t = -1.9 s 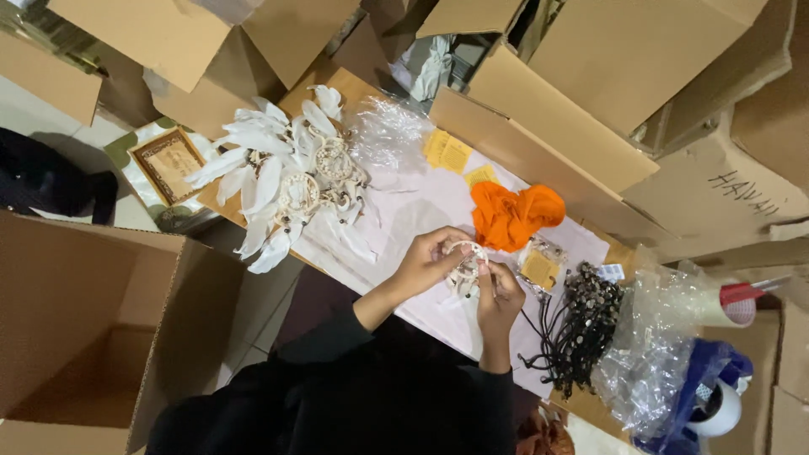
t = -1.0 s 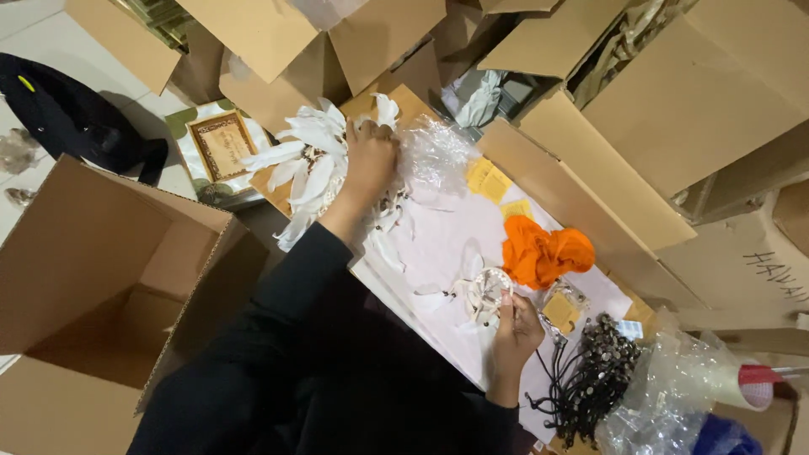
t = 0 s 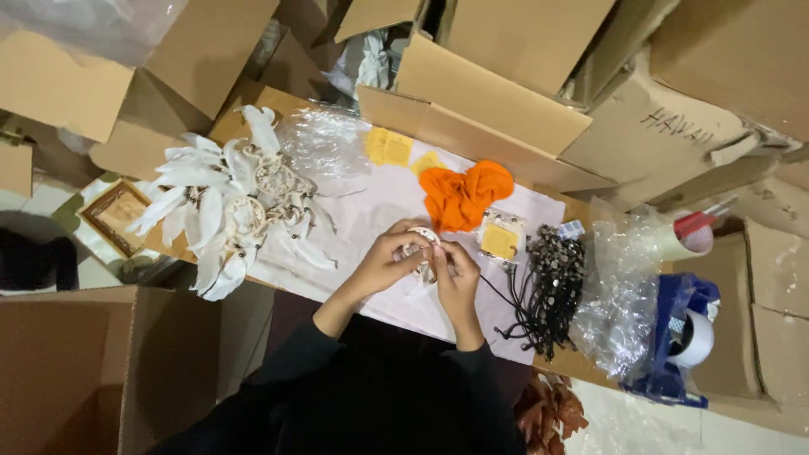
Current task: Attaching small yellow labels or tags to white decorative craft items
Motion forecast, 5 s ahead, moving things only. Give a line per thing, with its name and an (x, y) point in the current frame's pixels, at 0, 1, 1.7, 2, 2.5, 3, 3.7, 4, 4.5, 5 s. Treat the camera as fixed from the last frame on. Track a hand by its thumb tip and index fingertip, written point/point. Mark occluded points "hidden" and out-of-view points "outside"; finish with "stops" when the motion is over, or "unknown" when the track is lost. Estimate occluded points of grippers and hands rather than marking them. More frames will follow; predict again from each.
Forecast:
small white feathered dreamcatcher: (422, 253) (403, 241) (403, 244) (410, 247) (427, 265) (435, 271) stops
yellow paper tag: (398, 150) (396, 155) (412, 169) (439, 252) (449, 276) (441, 284) (441, 282) (435, 285) (440, 270) (443, 264)
short brown string: (427, 257) (403, 253) (406, 256) (412, 264) (430, 275) hidden hidden hidden hidden hidden
left hand: (427, 255)/(430, 247) (402, 241)/(405, 240) (401, 241)/(405, 240) (410, 248)/(415, 245) (430, 268)/(438, 271) (431, 280)/(435, 278) (435, 287)/(437, 285) (437, 280)/(442, 278) (431, 272)/(437, 267) (434, 272)/(443, 261)
right hand: (437, 247)/(429, 244) (401, 167)/(405, 142) (419, 167)/(421, 163) (456, 244)/(453, 239) (459, 263)/(469, 256) (449, 268)/(454, 269) (451, 267)/(458, 267) (443, 270)/(449, 270) (432, 272)/(439, 266) (441, 271)/(443, 273)

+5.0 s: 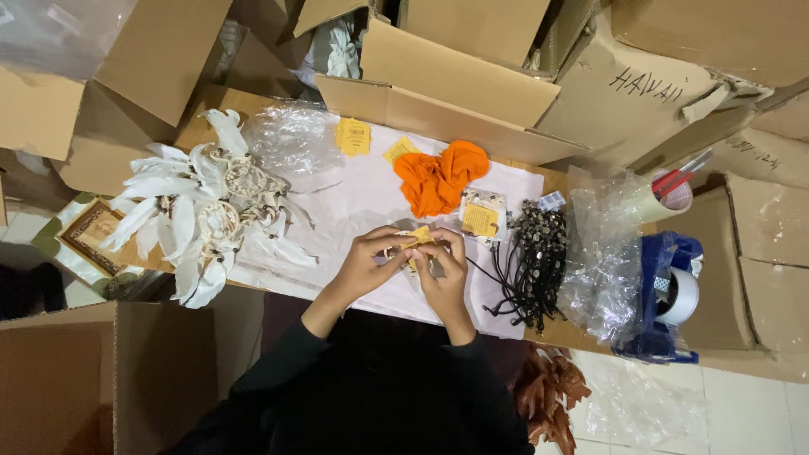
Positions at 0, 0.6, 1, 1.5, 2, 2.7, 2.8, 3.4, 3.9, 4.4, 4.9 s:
small white feathered dreamcatcher: (407, 252) (392, 243) (394, 245) (400, 250) (400, 250) (398, 257) (398, 257) (395, 261) (394, 261) (397, 256) (399, 255)
yellow paper tag: (418, 243) (403, 230) (408, 243) (409, 247) (410, 248) (413, 252) (413, 252) (409, 252) (410, 249) (413, 248) (414, 243)
left hand: (409, 251)/(416, 239) (391, 234)/(392, 228) (401, 248)/(399, 227) (408, 254)/(405, 229) (411, 257)/(405, 228) (408, 253)/(412, 242) (408, 251)/(412, 242) (404, 249)/(408, 246) (402, 250)/(409, 247) (407, 253)/(410, 234) (409, 254)/(411, 237)
right hand: (416, 250)/(419, 252) (472, 247)/(466, 250) (455, 244)/(454, 241) (413, 246)/(411, 243) (416, 245)/(413, 242) (415, 249)/(412, 249) (415, 251)/(411, 250) (411, 249)/(408, 246) (413, 245)/(409, 245) (420, 245)/(419, 244) (418, 243)/(417, 244)

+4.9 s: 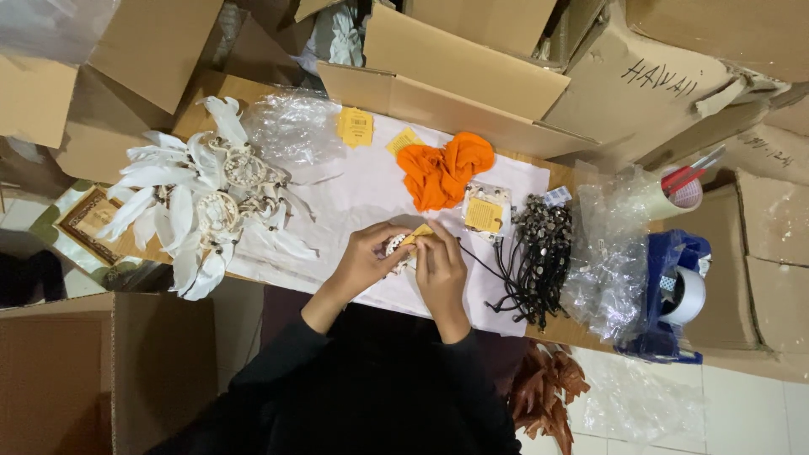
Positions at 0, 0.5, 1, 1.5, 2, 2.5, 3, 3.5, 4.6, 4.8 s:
yellow paper tag: (416, 239) (415, 243) (423, 239) (423, 246) (410, 255) (412, 258) (409, 264) (413, 265) (421, 257) (421, 255)
right hand: (420, 238)/(419, 240) (422, 243)/(422, 244) (424, 242)/(420, 240) (420, 244)/(434, 233) (419, 248)/(425, 242) (413, 250)/(421, 245) (413, 247)/(417, 250) (414, 248)/(422, 242) (410, 251)/(412, 237) (409, 250)/(416, 236)

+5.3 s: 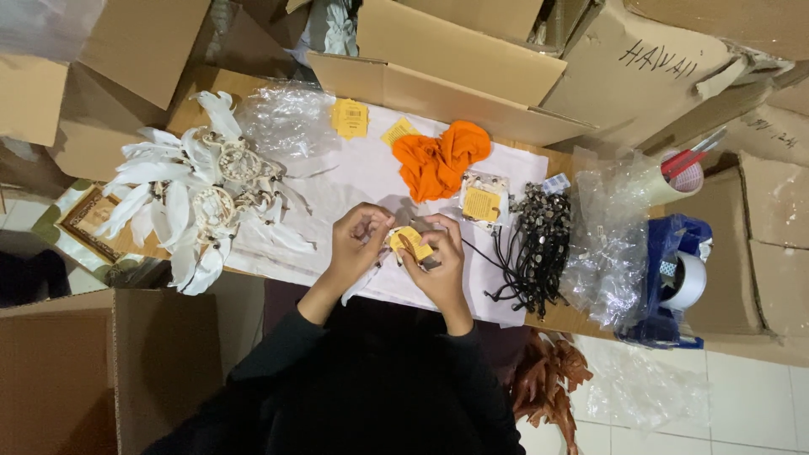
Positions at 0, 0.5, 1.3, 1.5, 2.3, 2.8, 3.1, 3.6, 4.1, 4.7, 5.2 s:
small white feathered dreamcatcher: (399, 244) (391, 245) (391, 243) (395, 243) (416, 256) (404, 256) (402, 250) (402, 254) (406, 266) (395, 263) (398, 264)
yellow paper tag: (412, 243) (402, 233) (403, 239) (401, 242) (402, 251) (402, 257) (405, 252) (406, 251) hidden hidden hidden
short brown string: (407, 219) (403, 219) (407, 225) (406, 229) hidden hidden (418, 246) (418, 251) stops
left hand: (390, 220)/(388, 220) (383, 214)/(382, 221) (391, 229)/(384, 217) (391, 231)/(390, 217) (402, 245)/(414, 240) (396, 244)/(398, 232) (396, 239)/(389, 221) (395, 247)/(388, 203) (411, 265)/(391, 200) (410, 266)/(418, 212) (410, 263)/(413, 212)
right hand: (397, 250)/(422, 246) (402, 246)/(408, 242) (415, 237)/(416, 235) (417, 246)/(414, 233) (411, 248)/(409, 248) (412, 249)/(411, 242) (436, 246)/(428, 249) (425, 251)/(424, 249) (418, 256)/(421, 253) stops

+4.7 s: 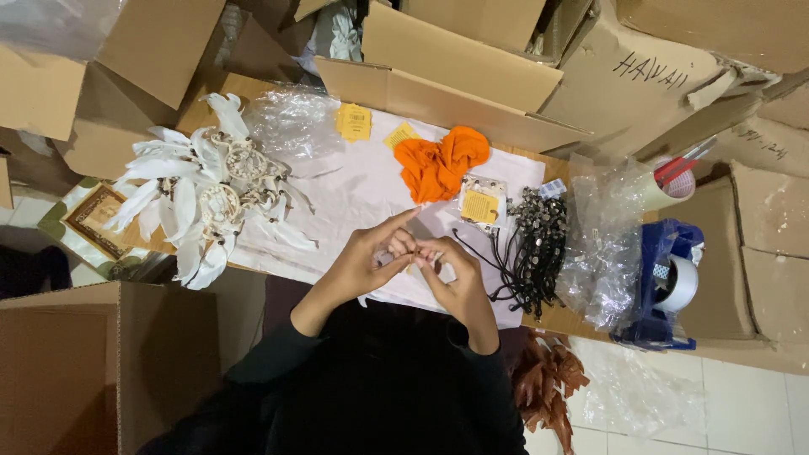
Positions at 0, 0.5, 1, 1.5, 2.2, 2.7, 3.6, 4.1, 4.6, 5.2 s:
small white feathered dreamcatcher: (397, 259) (399, 260) (407, 258) (414, 258) (408, 274) (412, 276) (402, 274) (408, 262) (409, 248) (395, 250)
yellow paper tag: hidden hidden hidden hidden (420, 257) (421, 261) (414, 251) (410, 244) (422, 241) (408, 253)
short brown string: (418, 254) (416, 250) (415, 244) (417, 239) (415, 242) (417, 238) (434, 256) (431, 246) (429, 222) (423, 227)
left hand: (411, 262)/(419, 210) (411, 259)/(415, 210) (410, 248)/(410, 211) (415, 245)/(414, 227) (409, 241)/(396, 231) (415, 242)/(398, 240) (424, 261)/(401, 259) (424, 250)/(408, 237) (423, 273)/(405, 228) (412, 249)/(387, 231)
right hand: (417, 261)/(415, 245) (417, 255)/(415, 253) (418, 246)/(416, 241) (426, 254)/(418, 248) (409, 263)/(421, 249) (409, 268)/(419, 245) (425, 263)/(422, 262) (420, 257)/(417, 262) (423, 242)/(425, 247) (421, 232)/(423, 236)

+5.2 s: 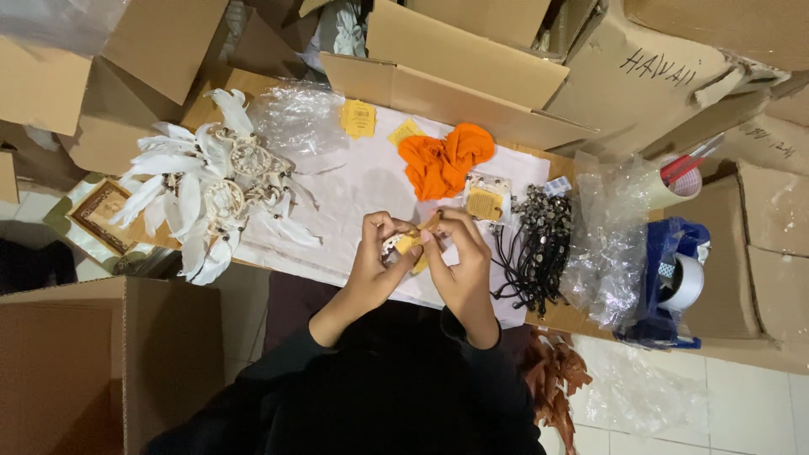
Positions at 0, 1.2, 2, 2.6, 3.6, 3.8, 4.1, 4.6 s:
small white feathered dreamcatcher: (399, 248) (400, 253) stops
short brown string: (427, 225) (426, 236) (433, 236) (438, 223) (419, 240) (420, 239) stops
left hand: (416, 246)/(392, 228) (411, 253)/(382, 253) (413, 260)/(402, 275) (407, 252)/(396, 273) stops
right hand: (425, 229)/(428, 234) (442, 244)/(442, 253) (443, 231)/(444, 237) (430, 232)/(445, 220) (424, 242)/(428, 238) (430, 239)/(429, 240) (432, 242)/(424, 246) (433, 236)/(413, 243)

